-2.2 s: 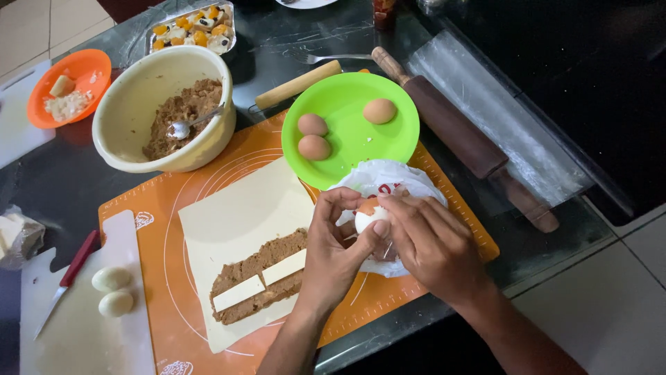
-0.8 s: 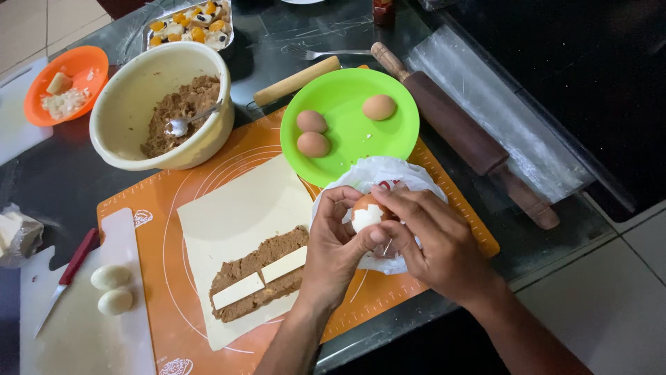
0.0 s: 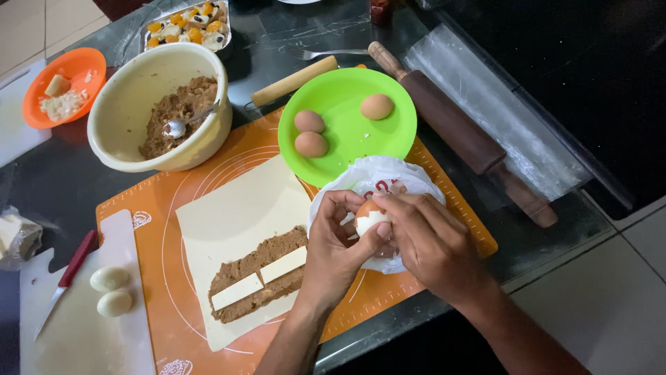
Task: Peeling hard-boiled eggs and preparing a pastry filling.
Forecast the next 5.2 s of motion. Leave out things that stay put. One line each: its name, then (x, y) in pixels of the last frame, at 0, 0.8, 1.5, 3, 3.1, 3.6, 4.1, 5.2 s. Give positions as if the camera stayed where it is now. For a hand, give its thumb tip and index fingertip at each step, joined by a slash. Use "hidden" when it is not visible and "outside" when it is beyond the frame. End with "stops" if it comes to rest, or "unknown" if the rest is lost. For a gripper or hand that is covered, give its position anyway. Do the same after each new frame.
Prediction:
left hand: (385, 227)/(365, 204) (372, 218)/(370, 190) (387, 229)/(370, 197) (385, 226)/(373, 198) (386, 226)/(372, 200) (390, 232)/(374, 197) (394, 235)/(377, 201) (393, 235)/(370, 200)

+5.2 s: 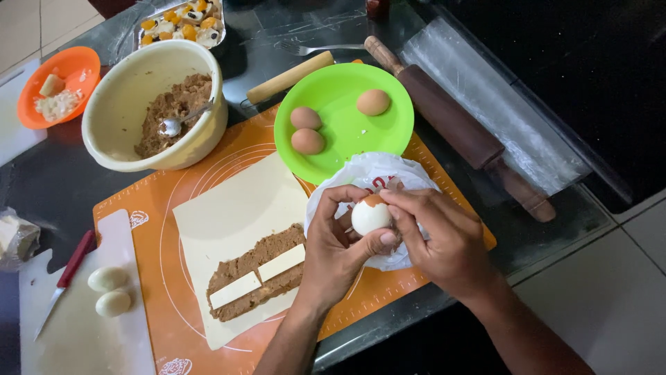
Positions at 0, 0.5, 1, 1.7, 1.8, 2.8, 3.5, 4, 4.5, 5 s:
left hand: (390, 234)/(367, 199) (387, 230)/(369, 201) (363, 212)/(360, 191) (383, 224)/(369, 193) (384, 224)/(369, 194) (354, 211)/(364, 188) (380, 224)/(375, 199) (370, 218)/(373, 195) (385, 227)/(378, 200) (386, 228)/(377, 198)
right hand: (392, 208)/(388, 191) (394, 205)/(392, 191) (406, 200)/(395, 182) (390, 208)/(382, 184) (391, 207)/(383, 184) (396, 207)/(388, 183) (393, 209)/(392, 194) (394, 211)/(390, 186) (395, 212)/(392, 193) (392, 216)/(388, 190)

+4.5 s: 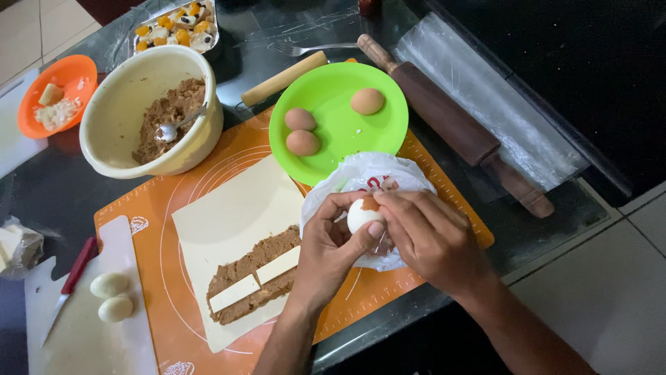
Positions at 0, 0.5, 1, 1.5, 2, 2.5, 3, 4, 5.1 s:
left hand: (376, 226)/(369, 199) (377, 227)/(368, 197) (379, 230)/(371, 199) (381, 232)/(373, 200) (353, 216)/(359, 194) (373, 225)/(370, 197) (375, 227)/(372, 197) (339, 206)/(359, 184) (373, 225)/(367, 193)

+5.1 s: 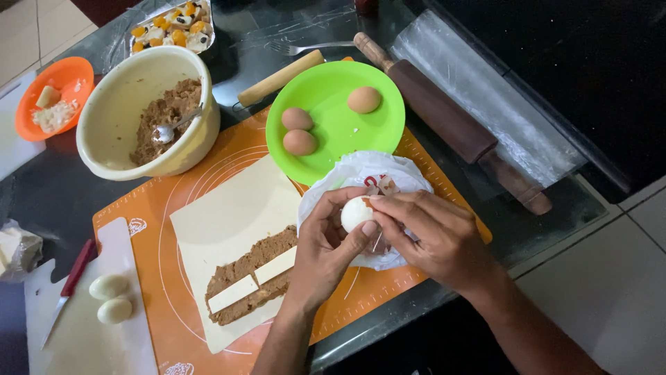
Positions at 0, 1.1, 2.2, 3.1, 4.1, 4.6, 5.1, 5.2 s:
hard-boiled egg: (359, 216) (360, 217) (349, 207) (361, 216) (341, 204) (345, 203) (309, 193) (316, 193)
left hand: (371, 225)/(365, 193) (380, 232)/(369, 195) (337, 210)/(348, 179) (328, 200)/(370, 203) (311, 196)/(360, 188) (314, 197)/(368, 193) (280, 190)/(328, 179) (280, 192)/(331, 184)
right hand: (380, 217)/(376, 197) (384, 213)/(382, 198) (382, 217)/(380, 186) (382, 213)/(380, 207) (352, 227)/(352, 181) (363, 208)/(370, 201) (377, 218)/(382, 207) (377, 219)/(379, 206)

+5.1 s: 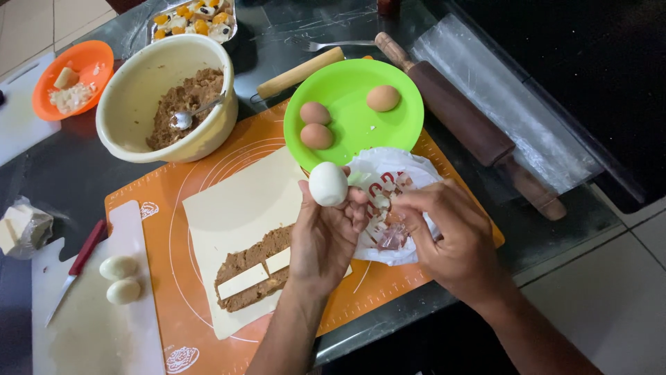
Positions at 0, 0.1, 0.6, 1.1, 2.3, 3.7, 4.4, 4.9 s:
hard-boiled egg: (328, 184) (334, 184) (387, 207) (407, 201) (417, 186) (391, 218) (408, 192) (379, 198)
left hand: (299, 180)/(347, 172) (300, 181)/(350, 176) (375, 210)/(375, 198) (378, 213)/(373, 191) (387, 213)/(379, 185) (327, 145)/(378, 103) (371, 184)/(395, 171) (352, 192)/(391, 189)
right hand: (395, 211)/(402, 201) (395, 213)/(399, 200) (381, 241)/(374, 182) (407, 226)/(398, 172) (456, 166)/(404, 173) (385, 251)/(377, 199) (403, 227)/(398, 174) (392, 209)/(389, 177)

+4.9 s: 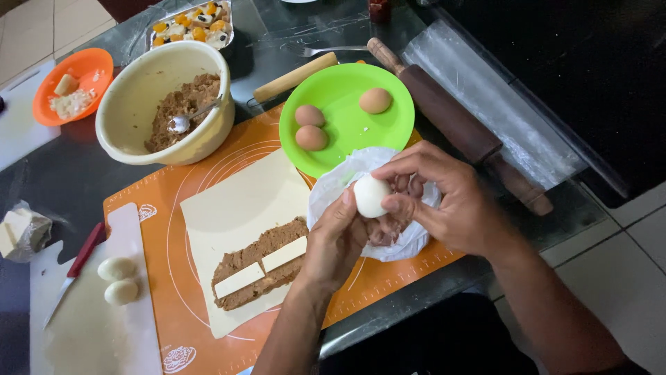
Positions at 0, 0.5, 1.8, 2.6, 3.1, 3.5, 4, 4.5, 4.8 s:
hard-boiled egg: (371, 196) (351, 197) (361, 216) (326, 205) (330, 207) (330, 197) (380, 197) (442, 155) (420, 175)
left hand: (345, 190)/(383, 189) (323, 184)/(370, 188) (343, 196)/(378, 199) (302, 185)/(346, 187) (304, 185)/(348, 182) (301, 182)/(352, 176) (345, 198)/(370, 199) (379, 182)/(384, 144) (418, 198)/(418, 150)
right hand: (384, 206)/(380, 175) (384, 198)/(384, 184) (378, 216)/(381, 200) (389, 205)/(393, 195) (407, 200)/(390, 184) (410, 193)/(410, 189) (375, 231)/(369, 172) (477, 160)/(430, 143) (435, 191)/(415, 151)

